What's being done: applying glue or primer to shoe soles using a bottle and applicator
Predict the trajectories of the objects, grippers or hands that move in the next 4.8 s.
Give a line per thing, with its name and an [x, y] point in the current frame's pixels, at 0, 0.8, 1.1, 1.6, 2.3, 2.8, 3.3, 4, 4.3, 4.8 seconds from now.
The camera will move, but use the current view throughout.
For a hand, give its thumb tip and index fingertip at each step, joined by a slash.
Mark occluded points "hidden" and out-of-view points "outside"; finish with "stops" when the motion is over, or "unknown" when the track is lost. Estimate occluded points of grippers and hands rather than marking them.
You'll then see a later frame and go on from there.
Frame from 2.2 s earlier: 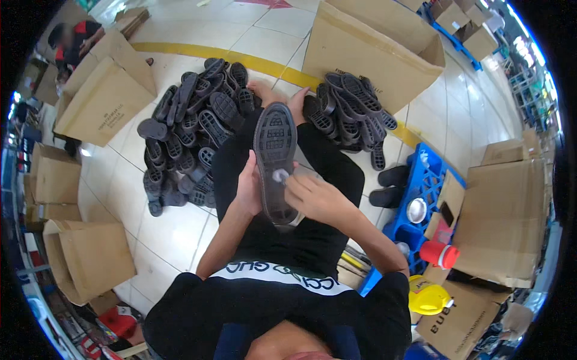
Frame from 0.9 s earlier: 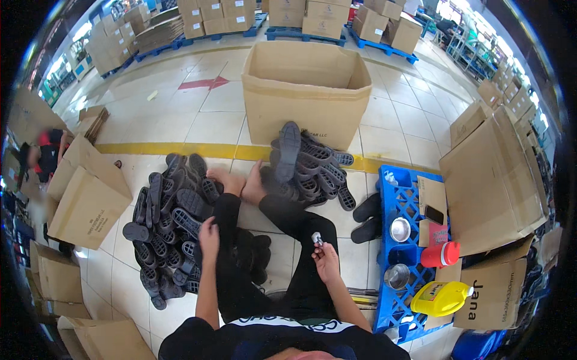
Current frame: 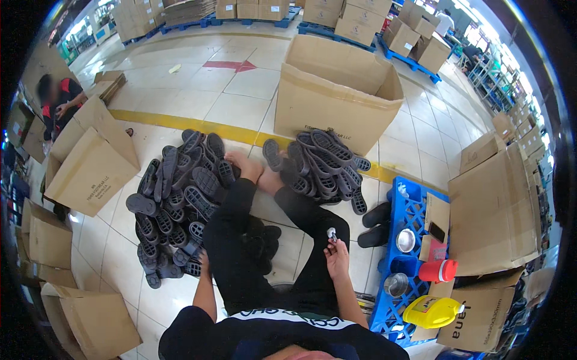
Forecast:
metal clip applicator with white cotton pad: [333, 236] [402, 269] [394, 286] [402, 296] [404, 251] [267, 198] [259, 214] [266, 212] [248, 188] [261, 187]
dark rubber shoe sole: hidden hidden [179, 261] [201, 265] [247, 247] [273, 233] [272, 236] [260, 225] [266, 229] [265, 228]
left hand: [208, 249]/[200, 247] [218, 266]/[211, 255] [216, 284]/[207, 274] [205, 283]/[197, 269] [251, 252]/[261, 245] [259, 232]/[277, 226] [251, 230]/[279, 227] [228, 222]/[264, 214] [235, 223]/[271, 216] [236, 223]/[267, 215]
right hand: [342, 241]/[337, 242] [403, 272]/[401, 273] [396, 288]/[398, 289] [405, 297]/[404, 299] [403, 259]/[400, 260] [281, 196]/[277, 203] [271, 209]/[273, 207] [279, 225]/[278, 217] [269, 196]/[262, 188] [273, 198]/[268, 191]

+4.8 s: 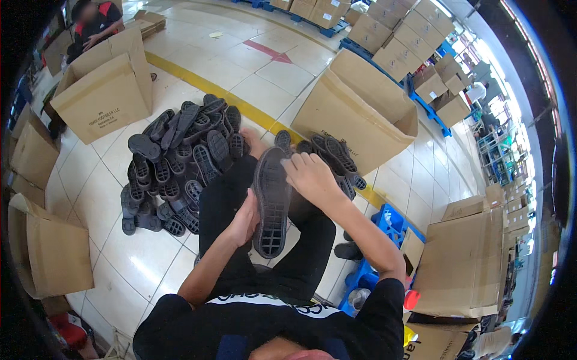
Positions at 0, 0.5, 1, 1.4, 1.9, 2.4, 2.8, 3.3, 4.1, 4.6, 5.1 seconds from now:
metal clip applicator with white cotton pad: [285, 162] [277, 220] [268, 222] [262, 197] [275, 204] [283, 233] [299, 240] [316, 238] [324, 237] [329, 233] [333, 254]
dark rubber shoe sole: [272, 202] [262, 191] [258, 191] [260, 194] [267, 196] [268, 194] [275, 204] [325, 162] hidden hidden hidden
left hand: [250, 187]/[276, 191] [235, 180]/[264, 180] [232, 178]/[265, 180] [234, 181]/[262, 183] [241, 181]/[270, 186] [248, 178]/[278, 188] [267, 184]/[282, 194] [311, 150]/[308, 154] [268, 219]/[268, 212] [203, 179]/[197, 171] [173, 209]/[167, 199]
right hand: [291, 176]/[291, 167] [288, 231]/[286, 221] [284, 231]/[280, 222] [274, 220]/[270, 212] [289, 224]/[284, 215] [292, 250]/[290, 243] [305, 248]/[305, 248] [323, 245]/[319, 247] [329, 243]/[326, 244] [337, 242]/[331, 240] [336, 259]/[331, 259]

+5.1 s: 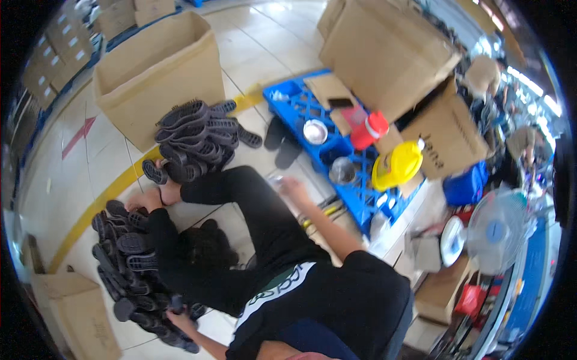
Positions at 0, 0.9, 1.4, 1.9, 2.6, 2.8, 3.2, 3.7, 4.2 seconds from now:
metal clip applicator with white cotton pad: [277, 181] [347, 171] [357, 179] [354, 172] [172, 188] [166, 191] [171, 206] [219, 258] [153, 203]
dark rubber shoe sole: [178, 305] [143, 278] [181, 245] [202, 243] [197, 225] [195, 226] [200, 226] [181, 228] [188, 226]
left hand: [182, 306]/[172, 307] [165, 274]/[155, 268] [197, 260]/[190, 247] [209, 257]/[200, 241] [203, 249]/[191, 228] [199, 252]/[189, 229] [197, 249]/[194, 226] [169, 262]/[176, 230] [172, 262]/[180, 230]
right hand: [284, 181]/[281, 185] [354, 170]/[356, 170] [363, 178]/[366, 180] [357, 165]/[358, 166] [180, 178]/[182, 184] [172, 179]/[175, 185] [175, 194]/[178, 195] [223, 251]/[219, 247] [171, 196]/[162, 196]

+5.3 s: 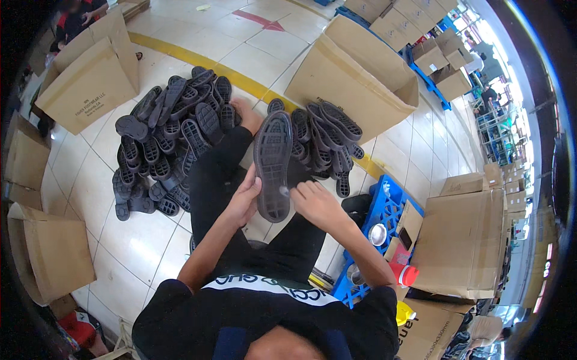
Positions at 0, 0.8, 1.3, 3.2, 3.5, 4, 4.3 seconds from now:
metal clip applicator with white cotton pad: [286, 191] [266, 159] [286, 196] [316, 214] [325, 210] [323, 208] [337, 211]
dark rubber shoe sole: [273, 166] [267, 169] [266, 164] [326, 123] stops
left hand: [260, 176]/[262, 159] [252, 178]/[256, 161] [251, 175]/[256, 159] [262, 210]/[260, 201] [261, 228]/[262, 216] [264, 230]/[266, 219] [245, 214]/[251, 206]
right hand: [299, 202]/[299, 196] [283, 174]/[277, 165] [302, 213]/[297, 204] [320, 220]/[314, 220] [328, 218]/[323, 218] [330, 218]/[323, 218] [341, 221]/[335, 221]

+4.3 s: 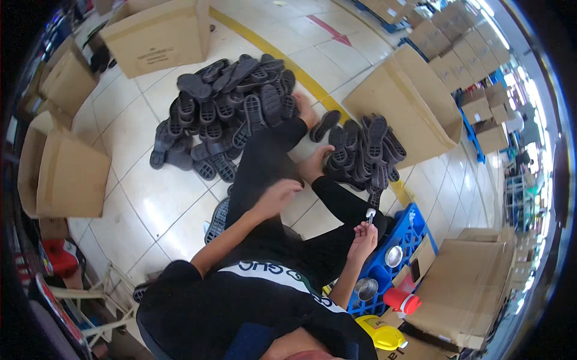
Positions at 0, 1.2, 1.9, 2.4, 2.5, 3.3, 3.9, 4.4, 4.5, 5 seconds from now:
metal clip applicator with white cotton pad: [371, 216] [361, 217] [367, 271] [359, 293] [357, 293] [359, 305] [370, 295] [367, 164] [364, 154] [391, 177]
dark rubber shoe sole: hidden [196, 173] [319, 185] [306, 193] [307, 192] [307, 195] [316, 201] [335, 183] [335, 180] [338, 185]
left hand: [288, 193]/[296, 187] [199, 190]/[192, 188] [318, 192]/[321, 189] [305, 194]/[307, 196] [305, 193]/[307, 195] [306, 193]/[308, 197] [312, 191]/[318, 205] [323, 170]/[340, 188] [322, 168]/[340, 185] [323, 171]/[341, 190]
right hand: [372, 227]/[366, 225] [364, 227]/[359, 226] [366, 277]/[363, 278] [362, 295]/[361, 297] [360, 295]/[359, 297] [362, 307]/[360, 310] [379, 299]/[378, 299] [379, 174]/[373, 173] [376, 164]/[370, 163] [400, 190]/[394, 187]

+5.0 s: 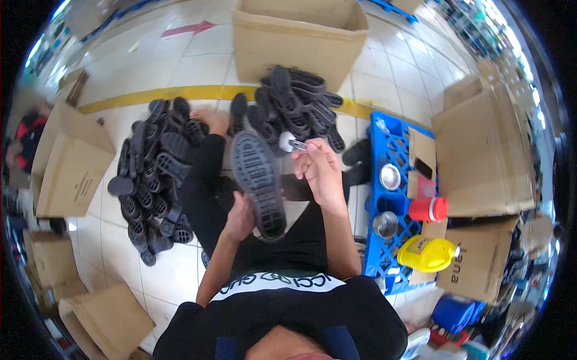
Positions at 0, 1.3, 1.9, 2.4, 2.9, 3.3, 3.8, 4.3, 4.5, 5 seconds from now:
metal clip applicator with white cotton pad: [293, 143] [414, 218] [390, 234] [391, 235] [401, 230] [393, 237] [406, 219] [278, 150] [274, 144] [264, 185]
dark rubber shoe sole: [260, 184] [250, 195] [251, 194] [250, 195] [251, 195] [253, 196] [252, 194] [277, 189] [276, 185] [271, 182]
left hand: [234, 187]/[269, 182] [233, 191]/[256, 191] [233, 192]/[255, 191] [234, 193]/[256, 191] [236, 193]/[256, 192] [238, 193]/[258, 192] [238, 193]/[258, 192] [274, 207]/[276, 193] [274, 201]/[279, 188] [247, 183]/[271, 182]
right hand: [314, 146]/[306, 148] [416, 227]/[412, 223] [393, 232]/[394, 234] [396, 239]/[394, 241] [404, 237]/[399, 236] [398, 239]/[394, 240] [408, 225]/[404, 224] [293, 152]/[287, 158] [287, 144]/[284, 150] [277, 189]/[278, 183]

